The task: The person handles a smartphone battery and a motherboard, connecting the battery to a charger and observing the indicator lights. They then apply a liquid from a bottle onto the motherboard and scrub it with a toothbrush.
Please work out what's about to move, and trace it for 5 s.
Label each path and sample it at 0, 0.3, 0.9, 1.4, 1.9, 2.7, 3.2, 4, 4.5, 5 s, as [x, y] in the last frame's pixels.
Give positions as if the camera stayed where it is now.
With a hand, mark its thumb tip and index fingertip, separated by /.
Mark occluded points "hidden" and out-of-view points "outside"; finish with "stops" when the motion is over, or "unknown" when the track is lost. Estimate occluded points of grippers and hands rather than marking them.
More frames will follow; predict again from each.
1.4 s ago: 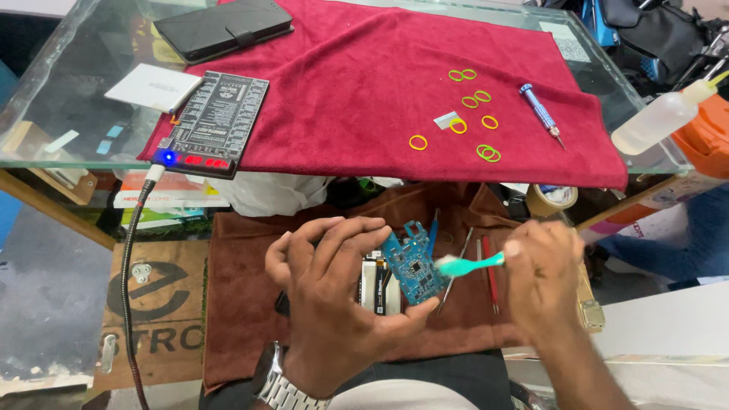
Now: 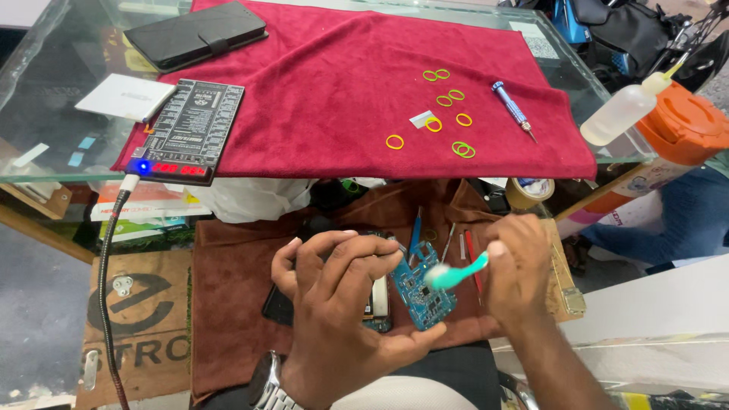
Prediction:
blue phone motherboard: [423, 289] [430, 302] [432, 302] [424, 304] [422, 297] [416, 284] [421, 300] [414, 272] [394, 262] [406, 271]
teal toothbrush: [462, 272] [468, 257] [439, 282] [458, 283] [452, 290] [438, 302] [421, 285] [426, 297] [435, 287] [447, 280]
left hand: [437, 326]/[393, 263] [440, 341]/[409, 273] [438, 334]/[408, 267] [429, 344]/[409, 265] [429, 335]/[403, 261] [432, 324]/[397, 255] [432, 334]/[405, 266] [426, 310]/[388, 248] [412, 292]/[362, 245] [426, 307]/[379, 255]
right hand: [487, 252]/[484, 249] [488, 242]/[491, 243] [474, 240]/[477, 240] [485, 237]/[486, 241] [472, 250]/[478, 245] [469, 250]/[475, 250] [455, 234]/[463, 230] [459, 238]/[467, 239] [474, 246]/[477, 251] [479, 239]/[480, 247]

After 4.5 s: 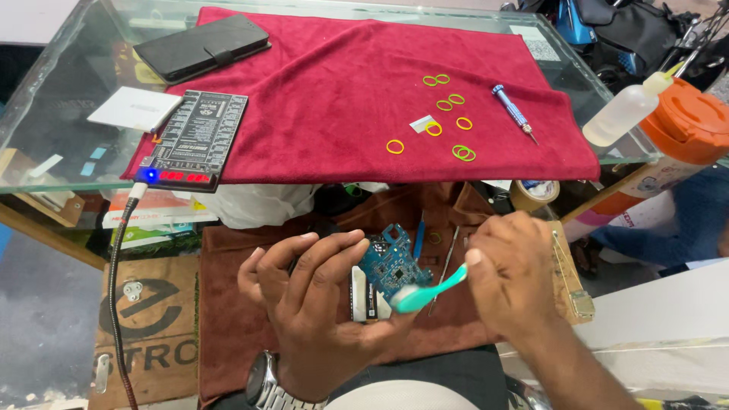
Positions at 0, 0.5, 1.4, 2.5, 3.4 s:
blue phone motherboard: [393, 264] [405, 273] [443, 356] [410, 290] [407, 280]
teal toothbrush: [436, 289] [448, 282] [464, 319] [458, 249] [453, 285]
left hand: [412, 294]/[361, 247] [426, 309]/[378, 257] [437, 387]/[430, 306] [426, 319]/[381, 262] [425, 308]/[374, 260]
right hand: [474, 247]/[478, 253] [479, 241]/[481, 249] [477, 254]/[485, 239] [483, 220]/[488, 222] [487, 240]/[490, 242]

